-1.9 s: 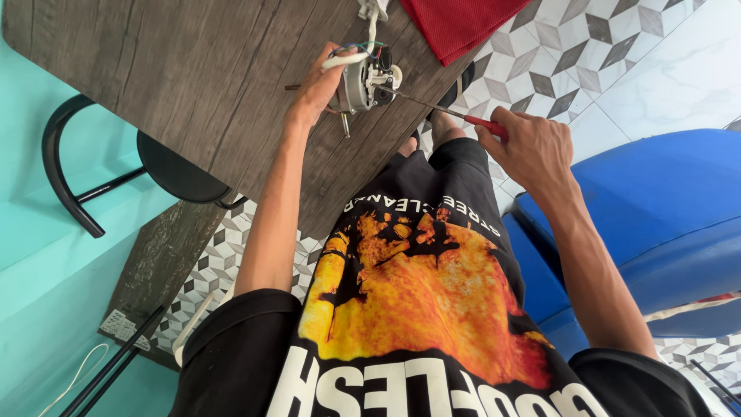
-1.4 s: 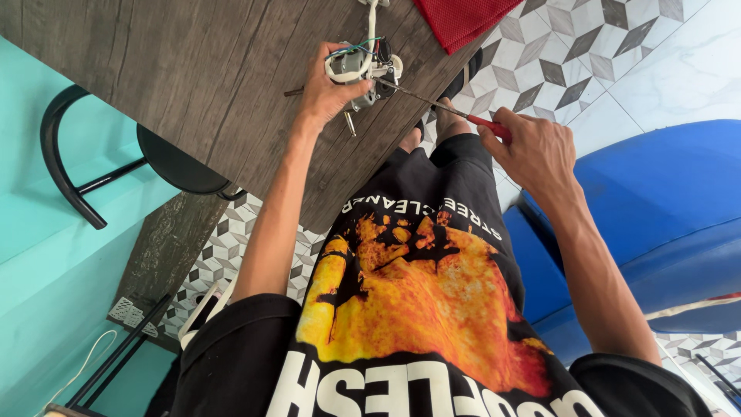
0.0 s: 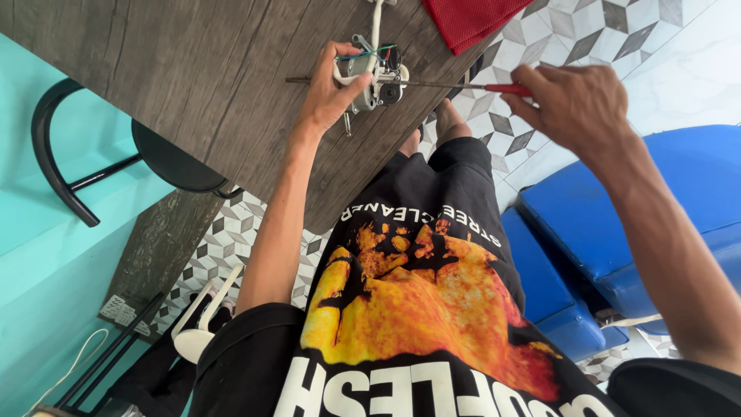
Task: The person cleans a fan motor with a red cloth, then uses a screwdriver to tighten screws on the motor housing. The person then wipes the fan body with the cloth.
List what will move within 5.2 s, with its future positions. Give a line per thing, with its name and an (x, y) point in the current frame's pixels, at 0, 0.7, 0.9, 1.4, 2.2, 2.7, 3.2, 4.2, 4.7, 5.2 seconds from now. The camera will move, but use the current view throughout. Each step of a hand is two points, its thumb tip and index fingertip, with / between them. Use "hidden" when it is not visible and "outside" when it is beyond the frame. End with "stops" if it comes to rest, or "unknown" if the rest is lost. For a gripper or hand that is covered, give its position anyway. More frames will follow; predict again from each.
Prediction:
red-handled screwdriver: (483, 87) (480, 90) (482, 90) (478, 99) (471, 112) (473, 109) (473, 103) (473, 97) (472, 102) (466, 112)
left hand: (370, 79)/(355, 57) (379, 95)/(342, 36) (378, 89)/(354, 45) (375, 86)/(351, 46) (375, 90)/(354, 53) stops
right hand: (505, 99)/(528, 87) (505, 100)/(522, 96) (506, 98)/(523, 95) (503, 116)/(522, 104) (492, 127)/(502, 120) (498, 120)/(508, 116) (497, 114)/(508, 112) (498, 113)/(521, 105) (498, 121)/(523, 109) (489, 141)/(510, 121)

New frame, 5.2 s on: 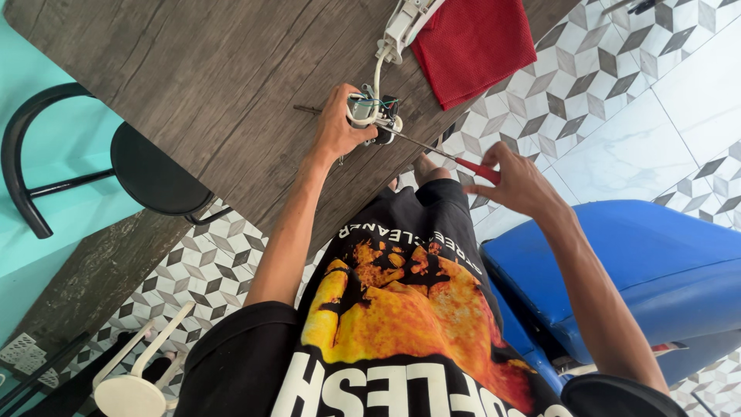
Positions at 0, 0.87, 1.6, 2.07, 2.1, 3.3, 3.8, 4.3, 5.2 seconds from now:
red-handled screwdriver: (452, 158) (459, 142) (458, 141) (454, 151) (455, 151) (457, 148) (452, 145) (453, 139) (448, 136)
right hand: (471, 183)/(488, 168) (484, 161)/(499, 153) (481, 158)/(499, 151) (479, 171)/(496, 158) (479, 172)/(498, 158) (481, 160)/(488, 162) (478, 164)/(492, 161) (478, 158)/(487, 147) (473, 156)/(487, 144)

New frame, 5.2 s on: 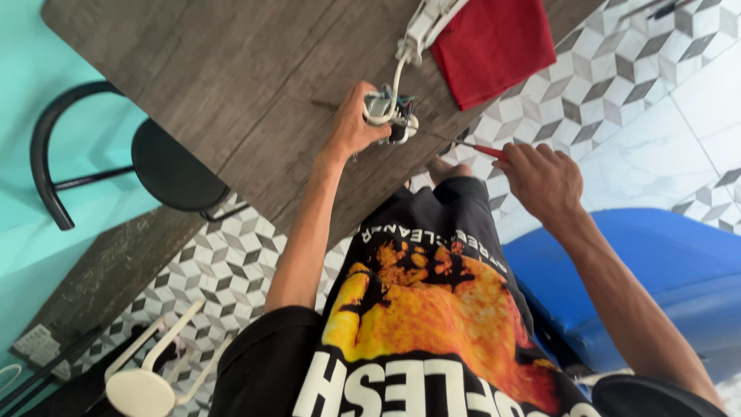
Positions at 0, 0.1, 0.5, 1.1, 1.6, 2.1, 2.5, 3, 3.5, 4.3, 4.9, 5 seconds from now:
metal fan motor: (389, 114) (388, 114) (389, 115) (388, 110) (384, 112) (384, 107) (383, 106) (375, 105) (370, 105) (368, 92) (371, 102) (368, 100)
red-handled screwdriver: (469, 145) (466, 146) (468, 156) (474, 149) (438, 90) (445, 66) (443, 50) (430, 40) (419, 39) (402, 23) (417, 35) (420, 38)
left hand: (388, 128)/(374, 94) (388, 130)/(375, 95) (388, 130)/(377, 96) (389, 127)/(376, 93) (389, 122)/(369, 95) (375, 97)/(365, 81) (360, 89)/(367, 82) (348, 91)/(369, 89) (343, 87)/(369, 87) (336, 76)/(368, 69) (345, 83)/(371, 79) (339, 78)/(365, 69)
right hand: (494, 165)/(508, 153) (496, 165)/(506, 159) (494, 182)/(508, 162) (515, 161)/(516, 176) (424, 128)/(423, 129) (416, 108)/(429, 116) (409, 111)/(436, 107) (400, 103)/(426, 96) (392, 100)/(420, 97) (378, 63)/(396, 72) (412, 85)/(409, 85) (405, 96)/(415, 92)

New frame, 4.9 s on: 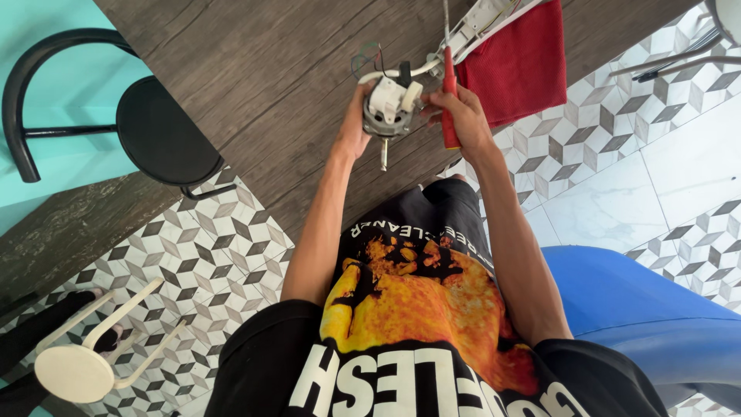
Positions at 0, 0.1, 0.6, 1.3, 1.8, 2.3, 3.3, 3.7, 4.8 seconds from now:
metal fan motor: (389, 107) (386, 104) (381, 98) (405, 128) (406, 128) (408, 128) (401, 123) (382, 121) (397, 120)
red-handled screwdriver: (447, 52) (449, 55) (437, 53) (470, 94) (472, 100) (465, 102) (465, 91) (444, 88) (459, 108)
left hand: (365, 85)/(389, 86) (361, 78)/(385, 76) (349, 80)/(385, 82) (393, 106)/(392, 98) (417, 157)/(382, 99) (428, 155)/(379, 96) (422, 146)/(377, 92) (401, 149)/(360, 96) (413, 138)/(371, 89)
right hand: (435, 97)/(430, 97) (426, 106)/(435, 104) (407, 107)/(428, 103) (421, 143)/(444, 139) (431, 145)/(443, 143) (436, 145)/(453, 152) (430, 133)/(448, 135) (410, 137)/(433, 134) (450, 141)/(459, 146)

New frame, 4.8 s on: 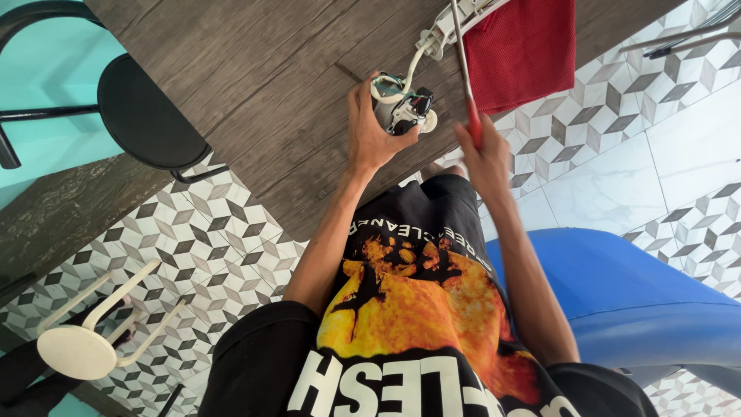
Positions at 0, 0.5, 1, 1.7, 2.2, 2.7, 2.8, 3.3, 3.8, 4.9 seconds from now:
red-handled screwdriver: (469, 93) (481, 176) (475, 168) (476, 168) (473, 167) (473, 166) (471, 168) (462, 170) (462, 168) (453, 177)
right hand: (458, 129)/(467, 134) (503, 202)/(512, 194) (496, 192)/(506, 184) (494, 192)/(506, 187) (494, 188)/(500, 184) (493, 192)/(510, 192) (491, 190)/(504, 189) (478, 199)/(483, 206) (480, 193)/(489, 187) (467, 214)/(479, 204)

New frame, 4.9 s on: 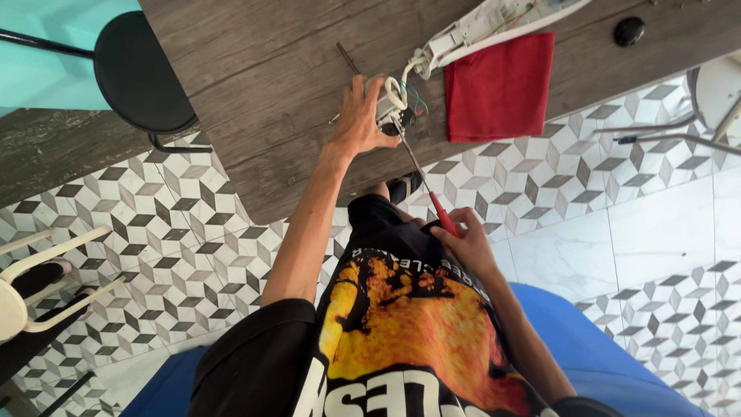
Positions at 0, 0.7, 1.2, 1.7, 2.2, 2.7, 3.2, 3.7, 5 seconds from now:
red-handled screwdriver: (430, 191) (439, 183) (434, 183) (432, 189) (434, 186) (428, 186) (432, 184) (437, 179) (468, 174)
left hand: (396, 142)/(384, 80) (396, 142)/(388, 81) (396, 141)/(387, 82) (396, 142)/(389, 84) (396, 139)/(381, 77) (396, 138)/(380, 78) (396, 135)/(382, 74) (397, 135)/(379, 76) (399, 137)/(377, 64)
right hand: (436, 228)/(448, 222) (453, 218)/(471, 211) (452, 217)/(452, 216) (458, 213)/(449, 223) (452, 224)/(461, 217) (448, 218)/(444, 220) (462, 209)/(444, 225) (457, 222)/(470, 214) (501, 201)/(484, 227)

